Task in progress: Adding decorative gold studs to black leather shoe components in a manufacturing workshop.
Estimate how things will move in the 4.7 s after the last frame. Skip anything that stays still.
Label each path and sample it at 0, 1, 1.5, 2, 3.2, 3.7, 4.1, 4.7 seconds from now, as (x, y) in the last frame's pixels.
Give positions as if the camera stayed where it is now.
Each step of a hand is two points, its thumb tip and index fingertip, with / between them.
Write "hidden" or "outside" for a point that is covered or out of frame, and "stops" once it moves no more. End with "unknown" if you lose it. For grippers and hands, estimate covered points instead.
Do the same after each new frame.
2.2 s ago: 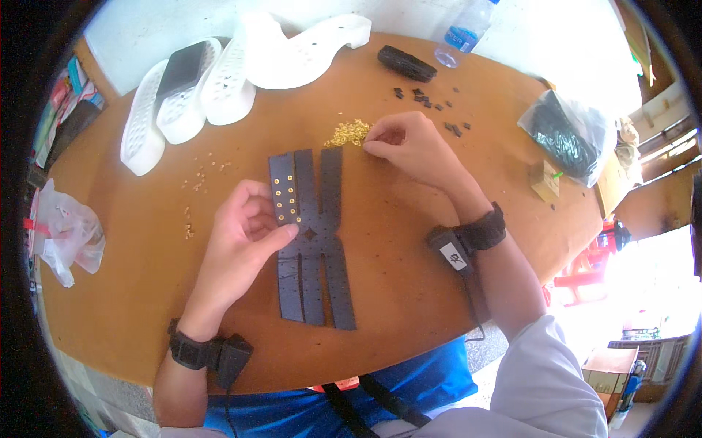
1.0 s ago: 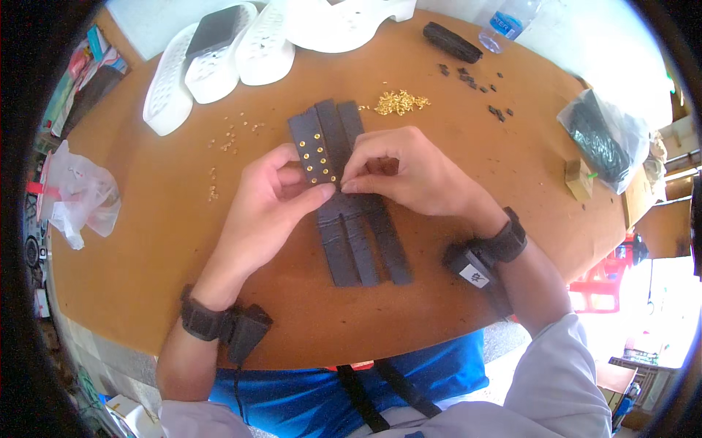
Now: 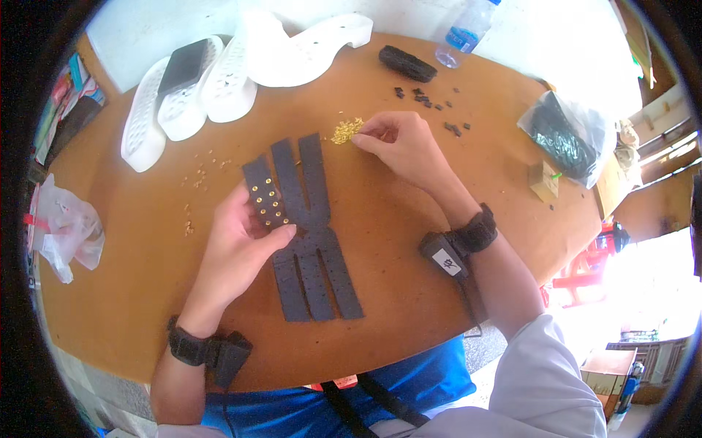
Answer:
black slotted leather shoe upper: (303, 230) (301, 235) (301, 236) (301, 236) (305, 233) (307, 233) (302, 234) (293, 242)
small gold stud: hidden hidden hidden hidden (335, 171) (308, 208) (297, 212) hidden
left hand: (290, 230)/(284, 184) (296, 225)/(290, 187) (294, 226)/(289, 186) (299, 225)/(293, 190) (298, 225)/(301, 196) (299, 224)/(305, 199) (298, 224)/(302, 197) (296, 220)/(295, 200)
right hand: (360, 138)/(366, 137) (367, 147)/(371, 143) (373, 150)/(375, 146) (374, 148)/(377, 147) (348, 166)/(349, 162) (318, 206)/(318, 199) (312, 202)/(318, 197) (356, 151)/(364, 147)

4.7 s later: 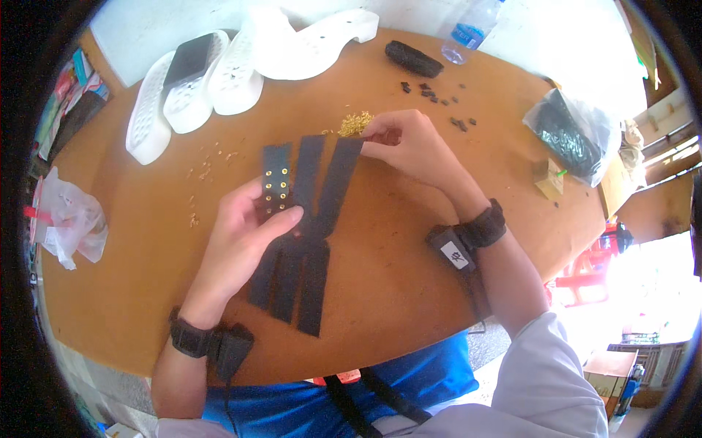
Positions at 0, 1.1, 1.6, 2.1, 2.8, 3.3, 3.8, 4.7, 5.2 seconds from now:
black slotted leather shoe upper: (298, 234) (297, 231) (300, 228) (307, 228) (296, 235) (295, 235) (297, 236) (296, 247) (291, 248)
small gold stud: hidden hidden (326, 171) (303, 193) hidden hidden hidden hidden hidden
small gold stud: hidden hidden hidden hidden hidden (378, 135) (352, 147) (294, 198) hidden
right hand: (362, 145)/(370, 141) (368, 148)/(368, 145) (335, 169)/(335, 164) (312, 193)/(311, 186) (389, 127)/(391, 124) (386, 135)/(389, 132) (359, 149)/(361, 146) (307, 187)/(314, 178) (384, 128)/(384, 123)

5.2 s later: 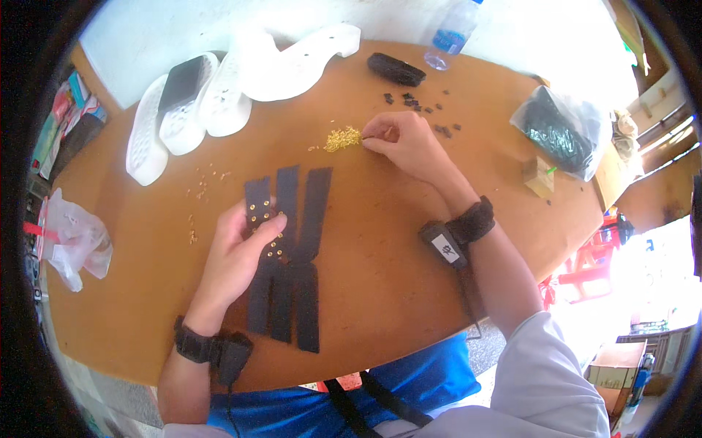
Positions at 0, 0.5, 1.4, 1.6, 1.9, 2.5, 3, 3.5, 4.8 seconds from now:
black slotted leather shoe upper: (284, 260) (290, 259) (296, 261) (286, 267) (284, 269) (288, 268) (293, 267) stops
small gold stud: hidden (359, 141) (284, 208) hidden hidden hidden hidden hidden hidden
right hand: (369, 140)/(370, 135) (364, 142)/(365, 138) (292, 207)/(298, 197) (349, 136)/(355, 135) (362, 134)/(370, 135) (366, 145)/(370, 141) (304, 198)/(306, 193) (303, 197)/(304, 191) (295, 202)/(300, 198)

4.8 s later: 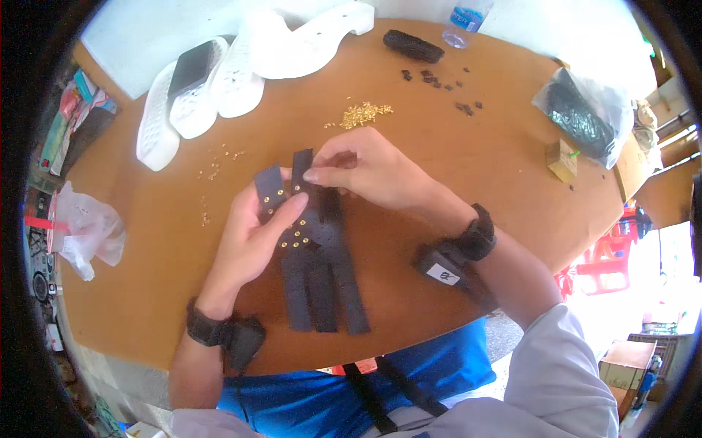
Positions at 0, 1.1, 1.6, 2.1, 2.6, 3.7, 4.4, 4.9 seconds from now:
black slotted leather shoe upper: (314, 247) (300, 258) (299, 258) (308, 245) (314, 240) (306, 249) (312, 243) (324, 234)
small gold stud: hidden hidden (372, 127) (322, 173) (302, 174) (302, 182) (305, 175) (303, 168)
small gold stud: hidden hidden hidden hidden hidden hidden (346, 141) (311, 184)
left hand: (302, 197)/(301, 180) (304, 196)/(291, 206) (302, 199)/(298, 199) (295, 180)/(291, 192) (293, 175)/(290, 196) (301, 197)/(300, 193) (299, 191)/(302, 185) (302, 184)/(301, 188)
right hand: (310, 180)/(316, 176) (381, 124)/(385, 120) (381, 129)/(380, 124) (327, 171)/(329, 167) (310, 181)/(316, 178) (373, 122)/(376, 119) (351, 138)/(355, 139) (320, 184)/(322, 180)

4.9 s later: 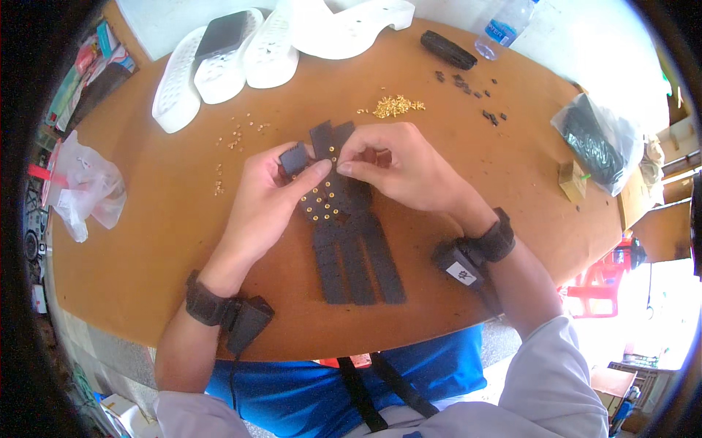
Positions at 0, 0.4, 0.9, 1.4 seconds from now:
right hand: (346, 168)/(347, 164) (345, 169)/(345, 169) (389, 113)/(391, 113) (397, 115)/(402, 114)

